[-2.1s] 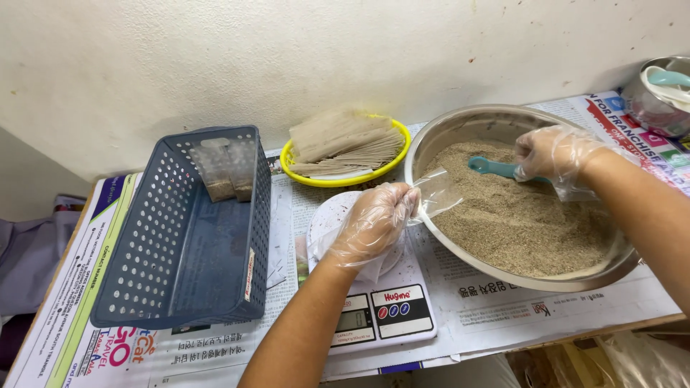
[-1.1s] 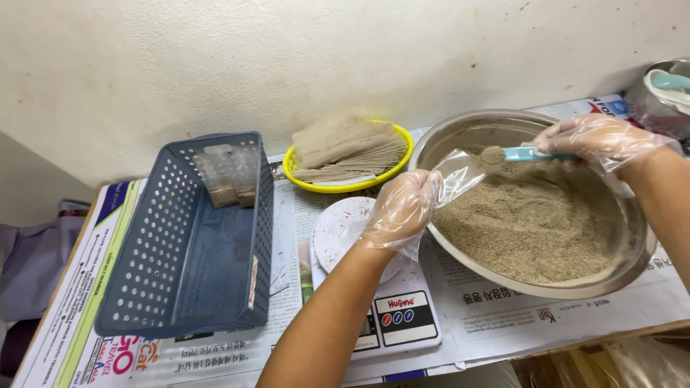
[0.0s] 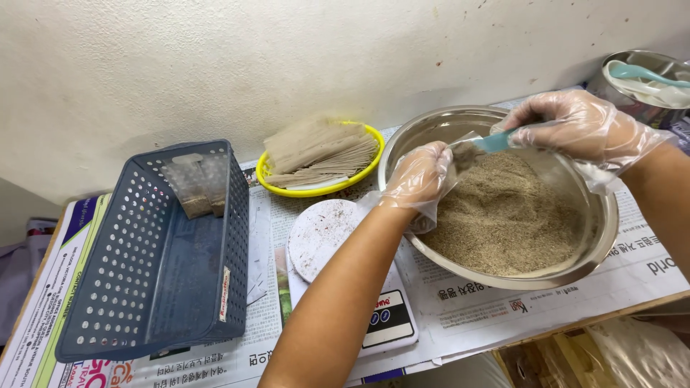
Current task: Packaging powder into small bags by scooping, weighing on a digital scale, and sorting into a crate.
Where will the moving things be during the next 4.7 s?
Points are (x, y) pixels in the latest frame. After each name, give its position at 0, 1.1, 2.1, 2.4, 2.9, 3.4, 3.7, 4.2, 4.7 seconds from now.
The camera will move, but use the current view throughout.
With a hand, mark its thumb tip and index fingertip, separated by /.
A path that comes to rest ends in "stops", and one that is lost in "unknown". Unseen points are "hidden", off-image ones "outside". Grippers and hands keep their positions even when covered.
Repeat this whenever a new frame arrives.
teal measuring scoop: (498, 141) (503, 174) (485, 176) stops
small clear plastic bag: (459, 157) (451, 155) (334, 229) (346, 237) (344, 237) (344, 237) (349, 234) (338, 191) (172, 174)
left hand: (446, 155)/(449, 166) (452, 183)/(457, 156) (294, 209)/(297, 183) (289, 211)/(306, 196) (313, 231)/(301, 192) (335, 261)/(309, 191) (338, 265)/(321, 194) (325, 235)/(311, 192) (320, 231)/(305, 200)
right hand: (516, 138)/(503, 137) (481, 154)/(486, 149) (359, 206)/(350, 195) (368, 207)/(354, 175) (366, 199)/(376, 185) (355, 204)/(377, 195) (361, 212)/(380, 198) (353, 164)/(345, 159) (184, 127)/(184, 144)

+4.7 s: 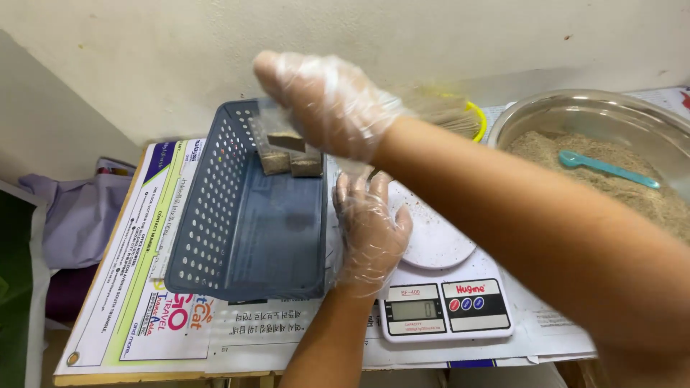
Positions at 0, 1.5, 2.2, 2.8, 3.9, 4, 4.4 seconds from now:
small clear plastic bag: (282, 127) (312, 146) stops
small clear plastic bag: hidden hidden hidden (461, 116) (592, 198) (598, 205) (618, 192)
left hand: (400, 209)/(388, 175) (389, 161)/(400, 142) (393, 135)/(391, 131) (459, 123)/(463, 129) (596, 206)/(571, 157) (604, 209)/(583, 166) (617, 177)/(615, 176)
right hand: (291, 80)/(291, 98) (572, 204)/(536, 178) (554, 205)/(542, 188) (548, 192)/(556, 148) (628, 157)/(599, 143) (620, 166)/(611, 166) (660, 143)/(641, 165)

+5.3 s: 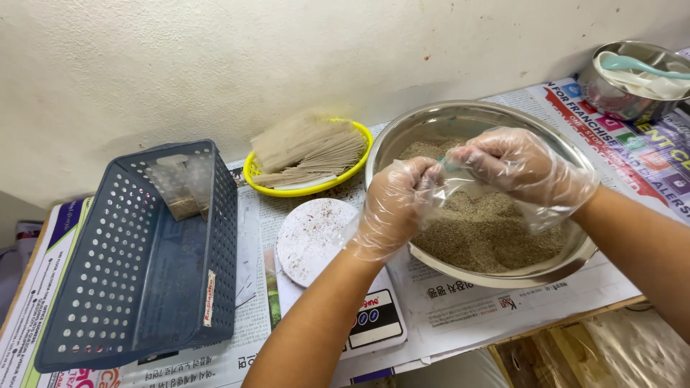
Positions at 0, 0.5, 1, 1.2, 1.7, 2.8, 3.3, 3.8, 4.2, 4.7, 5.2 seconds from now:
teal measuring scoop: (455, 165) (479, 172) (478, 142) (452, 153) (502, 130) (454, 146) (486, 135) (476, 153) (465, 174) stops
small clear plastic bag: (451, 181) (408, 185) (400, 178) (403, 181) (435, 155) (447, 170) (405, 162) (383, 176) (313, 213) (326, 235) (322, 235)
left hand: (439, 181)/(444, 188) (393, 178)/(398, 196) (383, 175)/(390, 190) (388, 177)/(395, 189) (419, 148)/(425, 169) (446, 167)/(461, 129) (408, 156)/(404, 126) (384, 149)/(373, 117) (296, 207)/(268, 170) (269, 220)/(263, 192) (286, 219)/(282, 196)
right hand: (465, 149)/(457, 165) (484, 172)/(496, 169) (483, 144)/(476, 139) (457, 155)/(450, 149) (518, 132)/(503, 130) (503, 127)/(461, 127) (505, 127)/(498, 119) (397, 139)/(393, 128) (344, 184)/(336, 180) (357, 198)/(359, 175) (344, 195)/(364, 183)

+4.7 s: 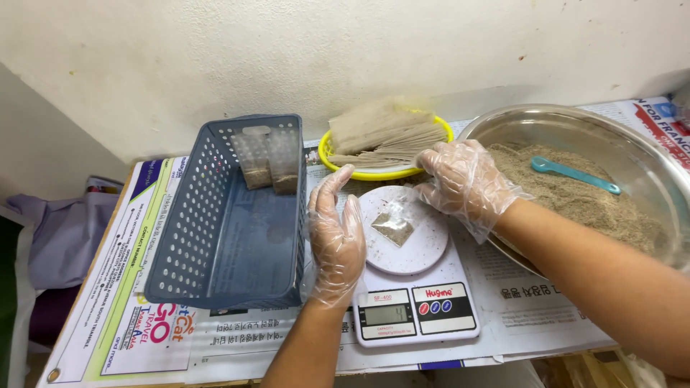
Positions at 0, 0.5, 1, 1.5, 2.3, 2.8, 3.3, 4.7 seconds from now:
small clear plastic bag: (397, 220) (396, 219) (400, 219) (412, 211) (288, 177) (286, 162) stops
left hand: (349, 197)/(349, 169) (362, 199)/(362, 177) (378, 209)/(385, 197) (388, 207)/(395, 196) (382, 228)/(385, 237) (372, 195)/(370, 194) (362, 188)/(369, 175) (353, 139)/(358, 141)
right hand: (420, 191)/(426, 169) (409, 186)/(431, 177) (410, 190)/(423, 182) (438, 164)/(446, 165) (288, 163)/(290, 161) (311, 118)/(298, 127) (542, 181)/(512, 177) (525, 198)/(511, 189)

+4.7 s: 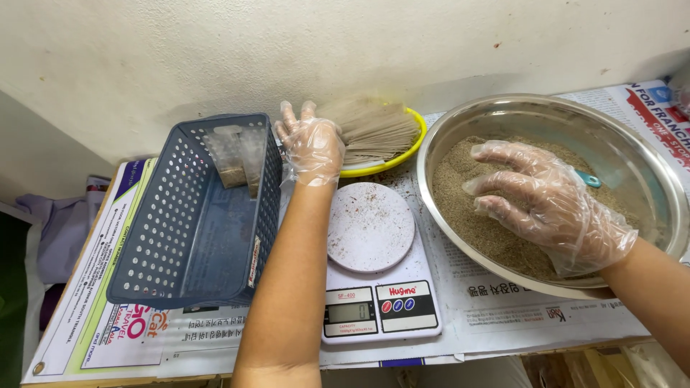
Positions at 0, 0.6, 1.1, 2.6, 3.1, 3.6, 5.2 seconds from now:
teal measuring scoop: (583, 178) (583, 178) (583, 178) (583, 178) (583, 178) (583, 178) (540, 153)
small clear plastic bag: hidden hidden hidden (395, 115) (496, 182) (474, 195) (440, 182)
left hand: (331, 137)/(337, 139) (348, 134)/(346, 135) (369, 138)/(362, 123) (383, 120)/(379, 124) (495, 171)/(491, 156) (466, 224)/(455, 179) (418, 176)/(409, 204)
right hand: (485, 200)/(473, 190) (482, 205)/(471, 191) (481, 206)/(472, 191) (478, 200)/(472, 174) (492, 189)/(493, 185) (485, 196)/(486, 186) (545, 152)/(555, 162)

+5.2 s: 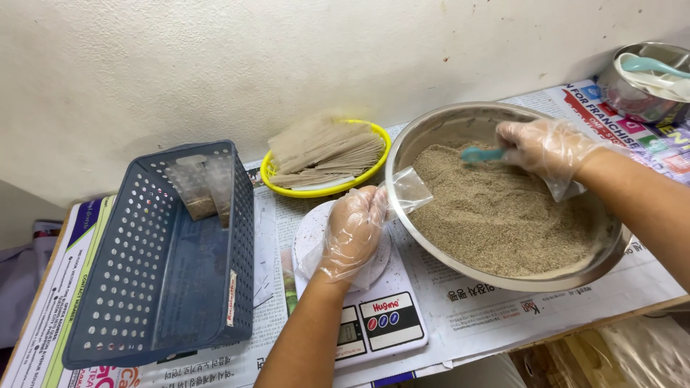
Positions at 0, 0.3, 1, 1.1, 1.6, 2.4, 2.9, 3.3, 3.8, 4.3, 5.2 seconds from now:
teal measuring scoop: (496, 155) (474, 139) (517, 154) (523, 147) (520, 130) (522, 139) (512, 146) (517, 150) (504, 164) (508, 149) (516, 150)
small clear plastic bag: (408, 192) (404, 193) (439, 168) (445, 160) (457, 154) (455, 155) (450, 156) (441, 158) stops
left hand: (385, 189)/(380, 217) (380, 190)/(382, 217) (414, 161)/(413, 191) (420, 155)/(419, 183) (434, 147)/(431, 176) (427, 154)/(427, 169) (430, 149)/(423, 170) (397, 159)/(396, 162) (421, 149)/(413, 171) stops
right hand: (501, 153)/(511, 161) (516, 185)/(467, 134) (523, 167)/(499, 145) (527, 160)/(505, 138) (527, 141)/(507, 122) (523, 153)/(506, 130) (515, 160)/(494, 137) (525, 162)/(503, 144) (509, 177)/(490, 156) (512, 163)/(495, 139) (520, 164)/(503, 142)

